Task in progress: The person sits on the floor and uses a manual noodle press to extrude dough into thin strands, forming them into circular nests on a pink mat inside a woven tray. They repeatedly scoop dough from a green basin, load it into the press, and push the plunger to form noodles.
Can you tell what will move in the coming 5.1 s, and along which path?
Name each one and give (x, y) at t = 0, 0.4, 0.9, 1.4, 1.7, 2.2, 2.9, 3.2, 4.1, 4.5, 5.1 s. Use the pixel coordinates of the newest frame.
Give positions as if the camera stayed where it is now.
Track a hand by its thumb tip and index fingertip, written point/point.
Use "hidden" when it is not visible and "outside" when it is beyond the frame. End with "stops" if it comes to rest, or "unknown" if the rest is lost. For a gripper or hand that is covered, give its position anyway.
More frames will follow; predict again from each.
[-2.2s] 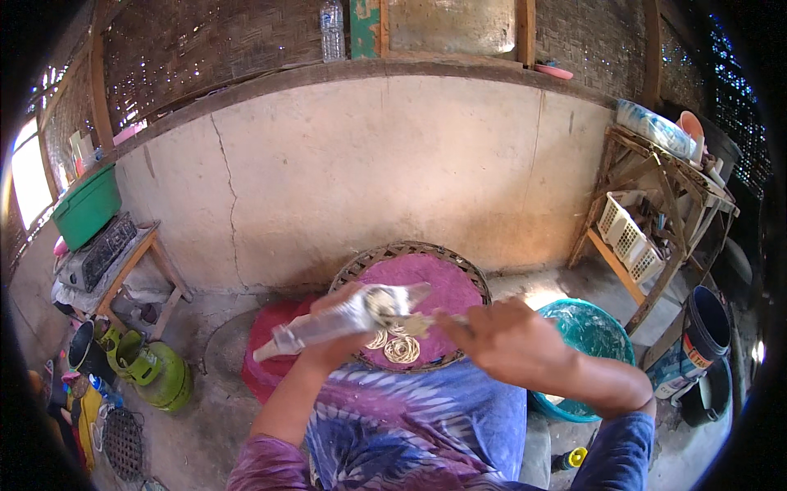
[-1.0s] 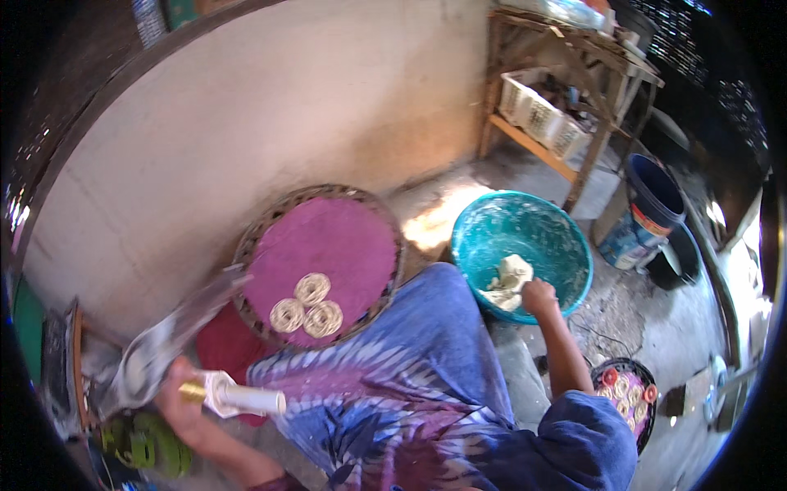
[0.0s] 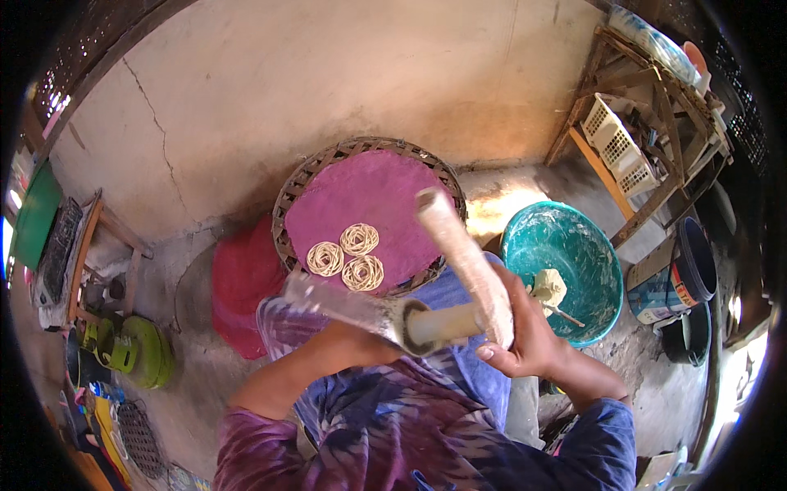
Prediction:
dark press body with brass cylinder: (400, 324) (410, 305) (428, 220) (412, 217) (403, 208) (437, 214) (458, 200) (461, 199) (441, 183) (455, 194) (465, 191)
pale wooden press plunger: (477, 285) (461, 267) (457, 181) (427, 181) (417, 180) (458, 190) (483, 180) (492, 179) (454, 164) (467, 176) (486, 178)
left hand: (425, 351)/(435, 322) (439, 353)/(456, 304) (337, 120)/(375, 110) (308, 139)/(336, 132) (300, 132)/(328, 126) (363, 143)/(402, 152) (414, 228)/(407, 218) (385, 148)/(398, 136) (344, 119)/(373, 114) (365, 122)/(393, 120) (443, 188)/(448, 202)
right hand: (476, 353)/(490, 265) (528, 309)/(467, 318) (503, 191)/(470, 249) (468, 193)/(468, 233) (462, 189)/(466, 236) (498, 209)/(486, 248) (518, 214)/(497, 246) (532, 216)/(507, 249) (491, 170)/(501, 215) (506, 187)/(507, 227) (523, 202)/(510, 229)

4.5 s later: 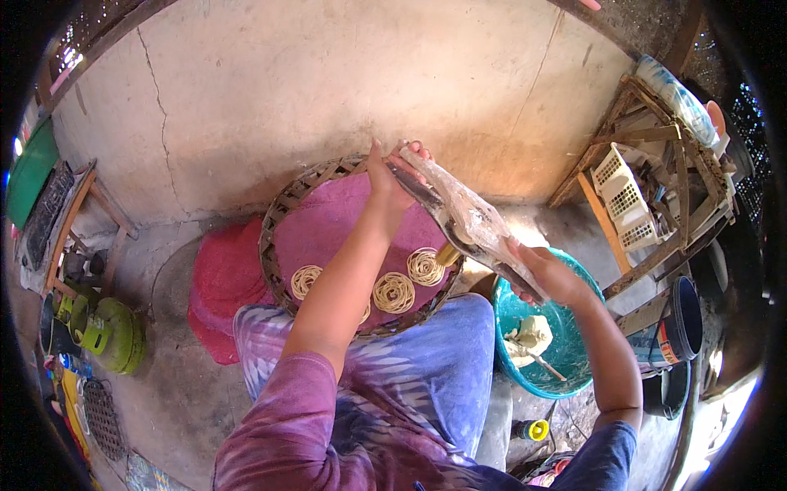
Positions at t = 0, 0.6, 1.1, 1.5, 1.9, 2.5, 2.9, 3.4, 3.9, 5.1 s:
dark press body with brass cylinder: (457, 236) (469, 234) (469, 224) (402, 221) (402, 217) (413, 225) (424, 222) (441, 203) (420, 199) (446, 203)
pale wooden press plunger: (473, 218) (493, 223) (499, 216) (416, 201) (413, 196) (433, 211) (445, 207) (469, 195) (432, 182) (467, 193)
left hand: (374, 142)/(404, 145) (446, 224)/(447, 238) (405, 151)/(425, 143) (322, 143)/(348, 139) (315, 142)/(334, 138) (348, 158)/(384, 164) (390, 208)/(400, 227) (361, 118)/(388, 121) (344, 129)/(369, 130) (428, 183)/(429, 205)
right hand: (513, 238)/(506, 277) (528, 255)/(509, 278) (536, 244)/(511, 275) (451, 209)/(451, 250) (447, 203)/(456, 246) (468, 225)/(463, 258) (481, 230)/(466, 258) (505, 219)/(491, 253) (467, 187)/(476, 230) (497, 207)/(486, 239)

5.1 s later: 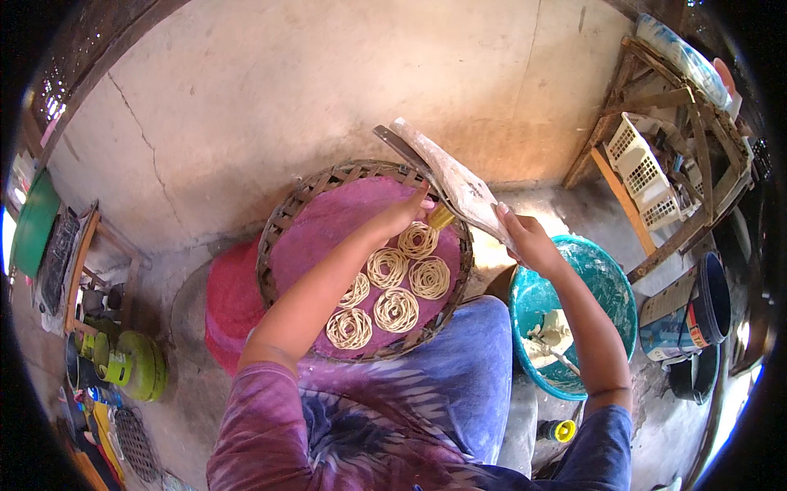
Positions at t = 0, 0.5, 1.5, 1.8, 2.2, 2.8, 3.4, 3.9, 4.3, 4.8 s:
dark press body with brass cylinder: (445, 204) (518, 223) (544, 300) (539, 292) (536, 292) (540, 299) (406, 422) (367, 362) (319, 335) (77, 312)
pale wooden press plunger: (467, 190) (541, 218) (560, 304) (555, 295) (552, 294) (556, 302) (383, 422) (441, 410) (551, 289) (197, 335)
left hand: (425, 184)/(432, 205) (420, 229)/(418, 213) (404, 338)/(413, 332) (296, 349)/(306, 345) (252, 247)/(263, 240) (316, 211)/(310, 188) (415, 418)/(423, 403) (394, 394)/(393, 377) (344, 346)/(348, 296) (87, 319)/(80, 289)
right hand: (502, 204)/(495, 239) (554, 264)/(523, 284) (547, 334)/(509, 341) (546, 328)/(511, 337) (546, 327)/(508, 336) (548, 336)/(507, 343) (415, 376)/(415, 366) (402, 321)/(399, 280) (664, 258)/(657, 249) (552, 354)/(563, 352)

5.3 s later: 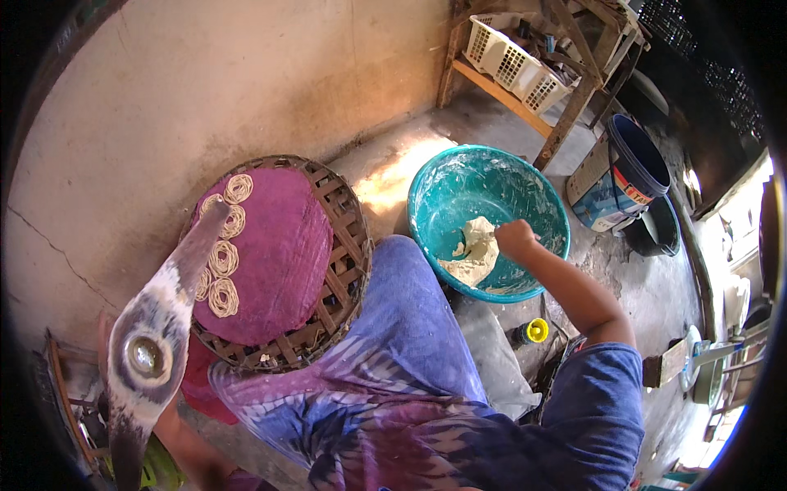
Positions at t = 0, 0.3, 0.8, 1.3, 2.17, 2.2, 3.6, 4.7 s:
dark press body with brass cylinder: (149, 354) (159, 355) (229, 308) (162, 291) (190, 312) (197, 312) (140, 316) (165, 334)
pale wooden press plunger: (152, 379) (152, 371) (151, 355) (147, 399) (149, 391) (150, 390) (171, 415) (175, 430)
thin dough spatula: (488, 234) (475, 250) (443, 209) (208, 294) (156, 375) (159, 376) (187, 346) (215, 359)
left hand: (162, 342)/(117, 319) (179, 342)/(136, 316) (239, 319)/(212, 283) (185, 273)/(161, 254) (195, 303)/(171, 285) (198, 306)/(173, 288) (159, 305)/(143, 296) (188, 315)/(165, 301)
right hand: (506, 242)/(508, 241) (498, 254)/(498, 251) (506, 232)/(491, 214) (323, 274)/(280, 245) (256, 295)/(184, 289) (257, 302)/(189, 298) (325, 297)/(258, 272) (281, 351)/(242, 324)

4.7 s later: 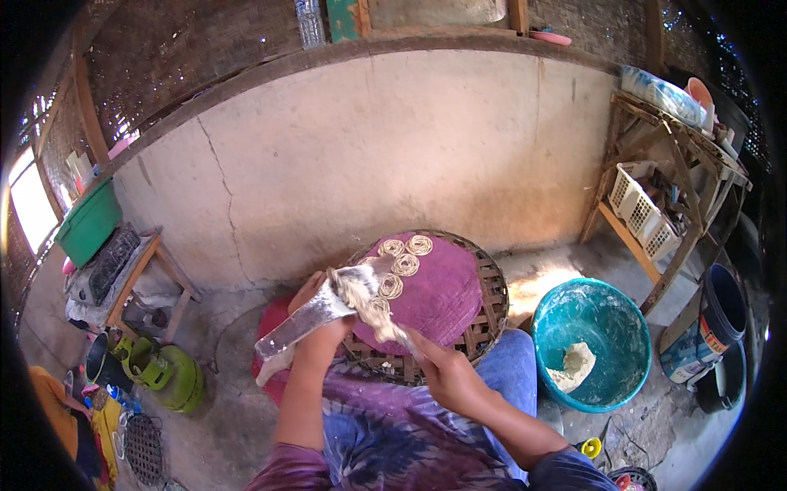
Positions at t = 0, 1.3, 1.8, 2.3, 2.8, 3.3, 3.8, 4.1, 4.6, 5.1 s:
dark press body with brass cylinder: (332, 300) (323, 334) (393, 384) (405, 370) (401, 310) (404, 304) (414, 306) (425, 302) (432, 288) (434, 294)
pale wooden press plunger: (275, 363) (458, 394) (453, 343) (457, 331) (421, 275) (412, 276) (423, 283) (446, 278) (449, 267) (466, 270)
thin dough spatula: (387, 327) (591, 381) stops
left hand: (362, 299)/(350, 279) (355, 337)/(355, 327) (419, 405)/(430, 377) (386, 368)/(411, 323) (330, 240)/(354, 230) (315, 246)/(334, 237) (333, 245)/(351, 242) (376, 258)/(399, 264) (402, 292)/(408, 301) (308, 215)/(369, 200)
right hand: (422, 353)/(411, 320) (496, 365)/(436, 387) (450, 406)/(461, 325) (503, 362)/(456, 402) (453, 278)/(448, 322) (443, 285)/(451, 298) (457, 295)/(463, 319) (482, 298)/(475, 324) (485, 294)/(478, 317) (510, 305)/(486, 329)

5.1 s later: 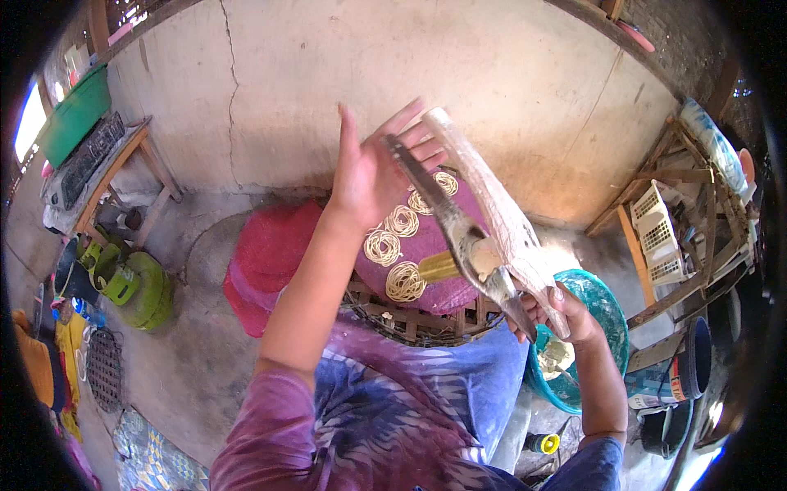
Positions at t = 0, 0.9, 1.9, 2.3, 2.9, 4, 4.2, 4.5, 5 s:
dark press body with brass cylinder: (467, 249) (468, 244) (494, 260) (531, 268) (558, 300) (561, 292) (566, 298) (566, 293) (561, 300)
pale wooden press plunger: (510, 233) (487, 222) (515, 245) (559, 266) (584, 315) (584, 305) (586, 314) (589, 305) (580, 317)
left hand: (341, 115)/(422, 118) (381, 140)/(411, 147) (463, 244)/(460, 247) (457, 277)/(457, 262) (292, 322)/(264, 319) (267, 255)/(251, 227) (300, 234)/(284, 205) (305, 227)/(280, 202) (320, 292)/(302, 271)
right hand: (554, 291)/(509, 303) (530, 246)/(525, 294) (547, 292)/(526, 309) (560, 327)/(525, 321) (549, 354)/(536, 322) (554, 343)/(543, 321) (556, 345)/(541, 325) (555, 339)/(543, 318) (553, 348)/(537, 321)

